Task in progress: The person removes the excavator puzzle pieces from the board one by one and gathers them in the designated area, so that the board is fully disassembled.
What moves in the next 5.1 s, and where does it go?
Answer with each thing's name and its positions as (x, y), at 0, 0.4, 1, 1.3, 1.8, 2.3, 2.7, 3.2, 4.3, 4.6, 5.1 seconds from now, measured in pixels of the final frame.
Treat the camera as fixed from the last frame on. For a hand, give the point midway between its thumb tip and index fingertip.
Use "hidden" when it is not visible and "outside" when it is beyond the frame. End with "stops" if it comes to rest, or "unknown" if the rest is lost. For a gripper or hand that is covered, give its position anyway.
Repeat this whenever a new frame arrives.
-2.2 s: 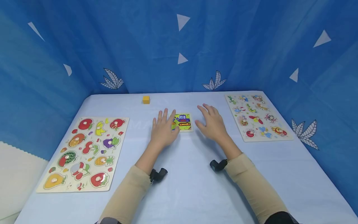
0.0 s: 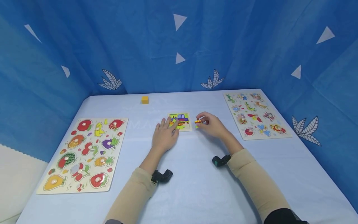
green puzzle piece with red and orange track: (198, 123) (215, 125) (221, 128) stops
wide green puzzle piece with red tip: (181, 127) (181, 127) (181, 127) (181, 127) (181, 127) (181, 127) (181, 127) (180, 127) (188, 126) (199, 125) (206, 127)
right hand: (197, 122) (214, 124) (221, 127) (221, 127) (221, 128) (210, 124) (189, 125) (181, 125) (190, 125) (202, 125) (209, 126)

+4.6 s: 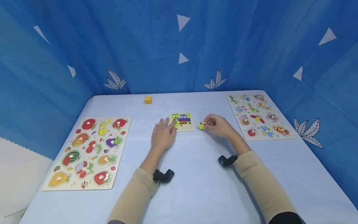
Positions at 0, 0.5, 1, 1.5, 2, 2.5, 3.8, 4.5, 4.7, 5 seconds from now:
wide green puzzle piece with red tip: (201, 126) (208, 127) (208, 128) (207, 128) (208, 128) hidden (209, 129) stops
right hand: (204, 125) (212, 127) (211, 128) (211, 128) (209, 127) (197, 125) (173, 127) (173, 127) (173, 127) (176, 124)

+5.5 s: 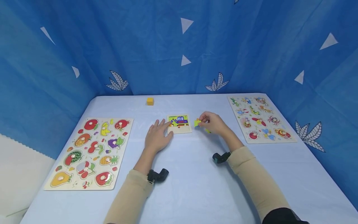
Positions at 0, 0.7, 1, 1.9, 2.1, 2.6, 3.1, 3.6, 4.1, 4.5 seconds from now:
green and yellow corner puzzle piece: (197, 123) (197, 128) (197, 128) hidden hidden hidden hidden hidden hidden (197, 131)
right hand: (199, 123) (199, 129) (199, 129) (185, 122) (184, 122) (184, 123) stops

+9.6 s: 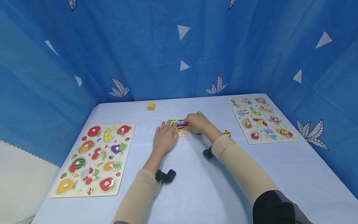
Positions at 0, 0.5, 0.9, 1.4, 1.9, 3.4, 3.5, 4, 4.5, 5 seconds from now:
purple and red puzzle piece: (186, 125) (185, 125) (185, 125) (185, 126) (185, 126) (222, 119) stops
right hand: (183, 128) (185, 128) (186, 129) (185, 130) (186, 128) (224, 118) (225, 118) (226, 119) (226, 120) (220, 118)

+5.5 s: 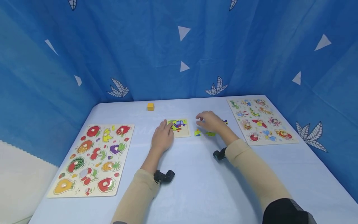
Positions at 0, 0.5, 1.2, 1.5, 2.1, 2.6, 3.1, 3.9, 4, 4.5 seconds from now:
right hand: (196, 121) (181, 124) (177, 129) (177, 129) (178, 128) (176, 130) (176, 128) (176, 127) (176, 128) (178, 125)

